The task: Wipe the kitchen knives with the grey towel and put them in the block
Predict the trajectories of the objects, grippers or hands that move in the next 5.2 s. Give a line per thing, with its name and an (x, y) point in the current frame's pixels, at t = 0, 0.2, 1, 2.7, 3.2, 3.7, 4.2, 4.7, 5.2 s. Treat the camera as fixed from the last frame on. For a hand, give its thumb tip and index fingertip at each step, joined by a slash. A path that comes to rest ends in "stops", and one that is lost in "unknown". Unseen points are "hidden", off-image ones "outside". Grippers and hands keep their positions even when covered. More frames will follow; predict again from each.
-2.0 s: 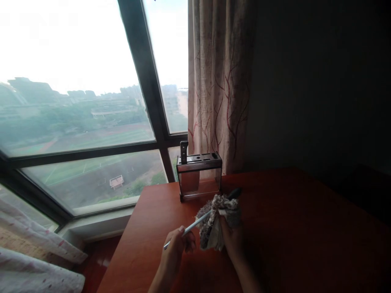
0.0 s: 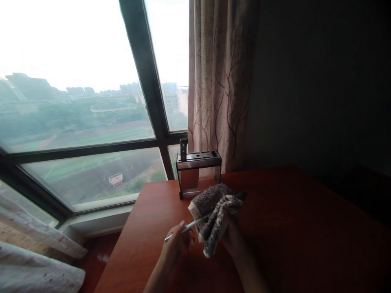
honing steel with black handle: (203, 218) (203, 218) (202, 214) (202, 217) (200, 216) (197, 211) (199, 214) (193, 206) (200, 225)
grey patterned towel: (214, 216) (214, 216) (213, 217) (212, 225) (211, 225) (210, 225) (215, 221) (219, 212) (218, 215)
left hand: (186, 222)/(192, 237) (184, 219)/(195, 233) (182, 223)/(186, 229) (182, 222)/(189, 232) (180, 223)/(183, 234) (179, 220)/(181, 228) (184, 221)/(190, 232) (176, 220)/(179, 227) (187, 224)/(195, 238)
right hand: (225, 210)/(220, 207) (221, 208)/(219, 205) (222, 212)/(220, 205) (222, 216)/(218, 214) (221, 215)/(216, 213) (219, 213)/(213, 212) (215, 217)/(219, 216) (236, 212)/(227, 209) (225, 207)/(225, 202)

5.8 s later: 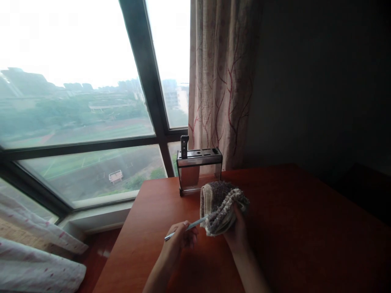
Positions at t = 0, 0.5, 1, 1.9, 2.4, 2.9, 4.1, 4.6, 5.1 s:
honing steel with black handle: (202, 221) (207, 220) (193, 223) (195, 221) (188, 215) (186, 217) (186, 214) (186, 214) (182, 210)
grey patterned towel: (222, 208) (228, 205) (216, 214) (220, 211) (219, 212) (218, 213) (221, 211) (220, 213) (215, 221)
left hand: (189, 221)/(196, 233) (193, 226)/(199, 233) (187, 224)/(192, 220) (188, 220)/(191, 220) (178, 215)/(181, 215) (175, 213)/(179, 217) (171, 212)/(176, 214) (174, 214)/(179, 214) (169, 213)/(174, 212)
right hand: (233, 203)/(227, 199) (239, 202)/(232, 197) (220, 205)/(220, 202) (226, 206)/(222, 202) unknown

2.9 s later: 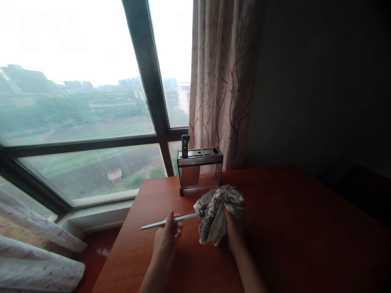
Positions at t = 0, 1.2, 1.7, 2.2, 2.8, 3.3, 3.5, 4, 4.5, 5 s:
honing steel with black handle: (187, 216) (186, 213) (187, 213) (182, 209) (199, 216) (206, 203) (214, 197) (203, 166) (199, 117) (194, 121)
grey patterned towel: (219, 212) (221, 211) (220, 213) (216, 221) (220, 224) stops
left hand: (175, 212)/(180, 216) (172, 211)/(177, 214) (175, 213)/(180, 213) (170, 213)/(174, 211) (182, 215)/(186, 216) (201, 215)/(198, 203) (213, 207)/(215, 193) (209, 153)/(205, 147) (200, 104)/(196, 101) (194, 108)/(192, 103)
right hand: (224, 206)/(225, 201) (240, 209)/(230, 204) (251, 211)/(229, 207) (227, 221)/(223, 217) (237, 213)/(235, 200) (234, 189)/(228, 182) (232, 182)/(226, 174) (236, 189)/(233, 178) (234, 217)/(230, 208) (234, 218)/(231, 209)

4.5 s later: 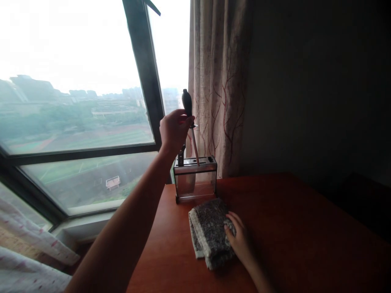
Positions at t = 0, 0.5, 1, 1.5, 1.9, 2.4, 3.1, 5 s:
honing steel with black handle: (192, 130) (189, 133) (191, 137) (193, 144) (195, 156) (195, 159) (196, 159) (229, 153)
clear knife block: (195, 179) (195, 179) (195, 179) (195, 179) (195, 179) (195, 179) (195, 179) (229, 173)
left hand: (193, 118)/(190, 115) (189, 121)/(187, 117) (192, 123)/(189, 120) (194, 126)/(190, 111) (196, 142)/(195, 140) (196, 147)/(194, 146) (191, 142)/(190, 136) unknown
right hand: (228, 226)/(226, 216) (229, 227)/(226, 217) (229, 227)/(226, 217) (229, 227)/(226, 217) (229, 227)/(226, 217) (229, 227)/(227, 217) (230, 228)/(227, 218) (244, 171)/(251, 161)

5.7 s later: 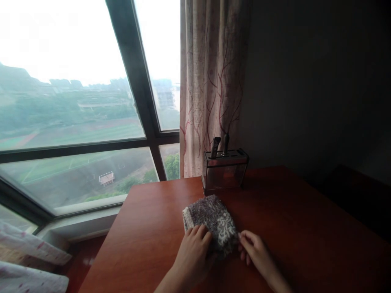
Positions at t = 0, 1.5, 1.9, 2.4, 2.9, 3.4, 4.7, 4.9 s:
grey patterned towel: (211, 225) (204, 223) (207, 217) (207, 206) (208, 196) (206, 196) stops
left hand: (215, 257)/(215, 243) (152, 177)/(153, 177) (149, 173)/(151, 168) (144, 166)/(148, 161) (144, 162)/(142, 152) (144, 158)/(143, 148) (141, 159)/(143, 153) (139, 159)/(143, 154)
right hand: (239, 233)/(239, 243) (262, 177)/(263, 174) (269, 163)/(269, 160) (273, 154)/(274, 147) (282, 149)/(285, 143) (283, 154)/(283, 145) (275, 157)/(274, 149) (278, 156)/(275, 150)

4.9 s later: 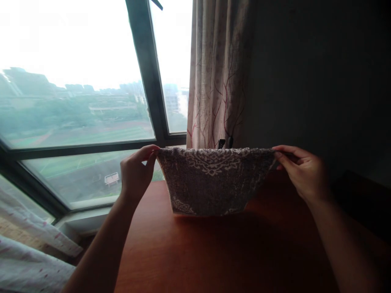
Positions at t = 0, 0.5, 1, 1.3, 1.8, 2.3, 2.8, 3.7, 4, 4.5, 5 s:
grey patterned towel: (213, 181) (209, 184) (208, 185) (211, 184) (221, 213) (220, 213) (212, 200) (242, 200) (239, 225) (230, 232) (231, 244)
left hand: (158, 153)/(160, 149) (157, 153)/(157, 150) (152, 154)/(152, 148) (153, 150)/(151, 145) (215, 169)/(218, 165) (215, 169)/(220, 165) (200, 160)/(203, 156) (206, 156)/(207, 149) (210, 164)/(210, 160) (208, 194)/(210, 195) (212, 271)/(215, 274)
right hand: (275, 153)/(273, 148) (269, 156)/(266, 152) (273, 159)/(270, 156) (279, 154)/(282, 150) (220, 166)/(219, 162) (230, 165)/(228, 150) (242, 186)/(242, 187) (272, 156)/(275, 145) (253, 165)/(253, 159) (246, 197)/(243, 190) (268, 272)/(252, 268)

